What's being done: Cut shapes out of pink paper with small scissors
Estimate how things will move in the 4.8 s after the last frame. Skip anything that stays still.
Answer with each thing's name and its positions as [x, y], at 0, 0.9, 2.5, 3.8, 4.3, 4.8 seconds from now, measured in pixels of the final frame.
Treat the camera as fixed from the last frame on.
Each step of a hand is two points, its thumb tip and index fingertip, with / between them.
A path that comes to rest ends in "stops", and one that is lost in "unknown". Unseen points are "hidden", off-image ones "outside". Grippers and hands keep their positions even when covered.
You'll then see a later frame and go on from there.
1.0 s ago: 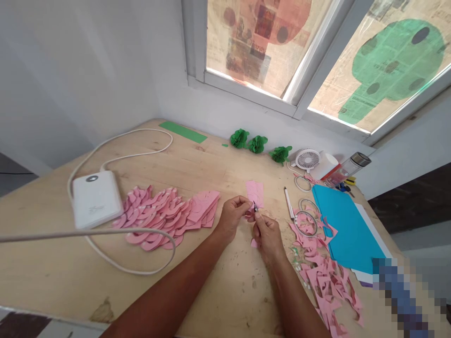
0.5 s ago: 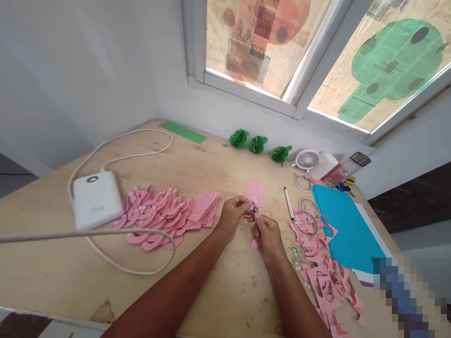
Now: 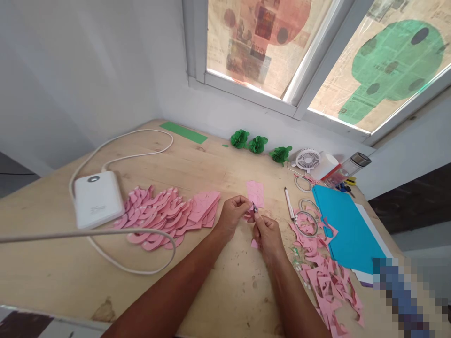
small dark scissors: [255, 211] [255, 213] [285, 208] [281, 212] [276, 215] [276, 215]
curved pink paper cutout: [249, 214] [249, 214] [256, 213] [242, 226] stops
left hand: [253, 204]/[251, 208] [254, 206]/[251, 209] [248, 221]/[258, 204] [237, 231]/[244, 212] [234, 231]/[241, 209] [233, 231]/[240, 209]
right hand: [256, 214]/[250, 222] [257, 214]/[251, 223] [287, 208]/[275, 212] [274, 216]/[268, 219] [270, 217]/[266, 219] [268, 217]/[263, 216]

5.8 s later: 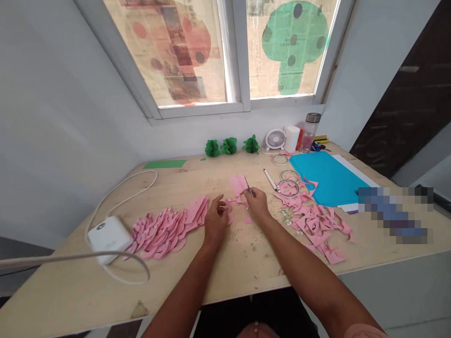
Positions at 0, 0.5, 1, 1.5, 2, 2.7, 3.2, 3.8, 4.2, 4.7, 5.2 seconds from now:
small dark scissors: [249, 189] [260, 182] [264, 180] [264, 180] [259, 181] [266, 177] [264, 177] [262, 179] stops
left hand: [226, 211]/[224, 195] [225, 211]/[224, 196] [241, 205]/[246, 199] [247, 201]/[247, 201] [250, 195]/[251, 196] [248, 220]/[246, 222] [249, 218]/[252, 208] [251, 229]/[254, 215] [224, 225]/[226, 220] [229, 219]/[228, 221] [229, 213]/[230, 215]
right hand: [245, 191]/[244, 197] [255, 184]/[251, 187] [259, 182]/[255, 183] [258, 181]/[254, 183] [255, 181]/[251, 182] [261, 179]/[256, 179] [259, 178]/[255, 178] [257, 181]/[253, 181] stops

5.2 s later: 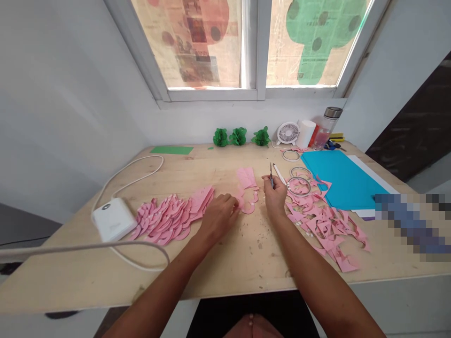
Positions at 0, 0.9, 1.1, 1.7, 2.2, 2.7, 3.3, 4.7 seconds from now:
small dark scissors: [271, 177] [273, 178] [274, 178] [276, 176] [275, 177] [274, 176] [267, 178] [261, 177]
curved pink paper cutout: [245, 205] [235, 192] [235, 194] [234, 200] [234, 200] [234, 200] [234, 200] hidden
pink paper strip with traced outlines: [243, 177] [243, 177] [243, 177] [253, 190] [256, 190] [255, 189] [251, 185] [239, 180]
narrow pink paper strip: [251, 177] [251, 177] [251, 177] [261, 189] stops
left hand: [237, 209]/[237, 211] [237, 197]/[236, 196] [247, 190]/[245, 189] [257, 209]/[260, 208] [253, 195]/[251, 183] [249, 192]/[251, 182] [252, 188]/[249, 173] [246, 184]/[244, 188]
right hand: [266, 179]/[262, 179] [267, 180]/[263, 180] [268, 179]/[264, 180] [270, 178]/[265, 179] [270, 178]/[266, 180] [269, 179]/[266, 182] [260, 180]/[258, 183] [252, 179]/[254, 182]

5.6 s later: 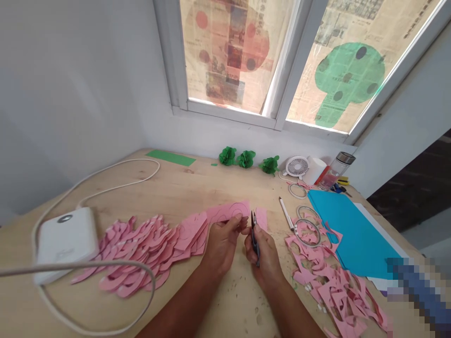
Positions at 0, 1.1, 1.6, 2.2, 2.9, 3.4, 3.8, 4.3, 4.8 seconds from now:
right hand: [257, 227]/[244, 234] [256, 227]/[244, 235] [255, 228]/[243, 238] [258, 228]/[246, 234] [256, 228]/[246, 236] [255, 227]/[249, 241] [255, 228]/[251, 243] stops

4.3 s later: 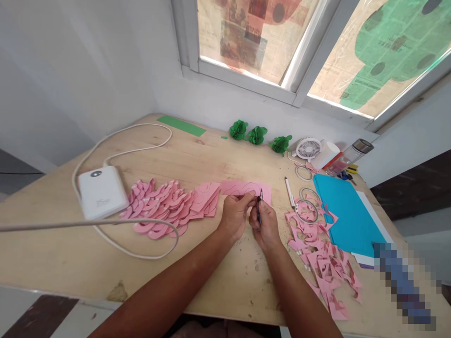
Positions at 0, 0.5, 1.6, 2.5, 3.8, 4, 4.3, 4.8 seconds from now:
small dark scissors: [259, 207] [259, 205] [257, 200] [256, 198] stops
right hand: [262, 202]/[256, 217] [261, 202]/[256, 216] [259, 201]/[256, 215] [257, 200]/[249, 208] stops

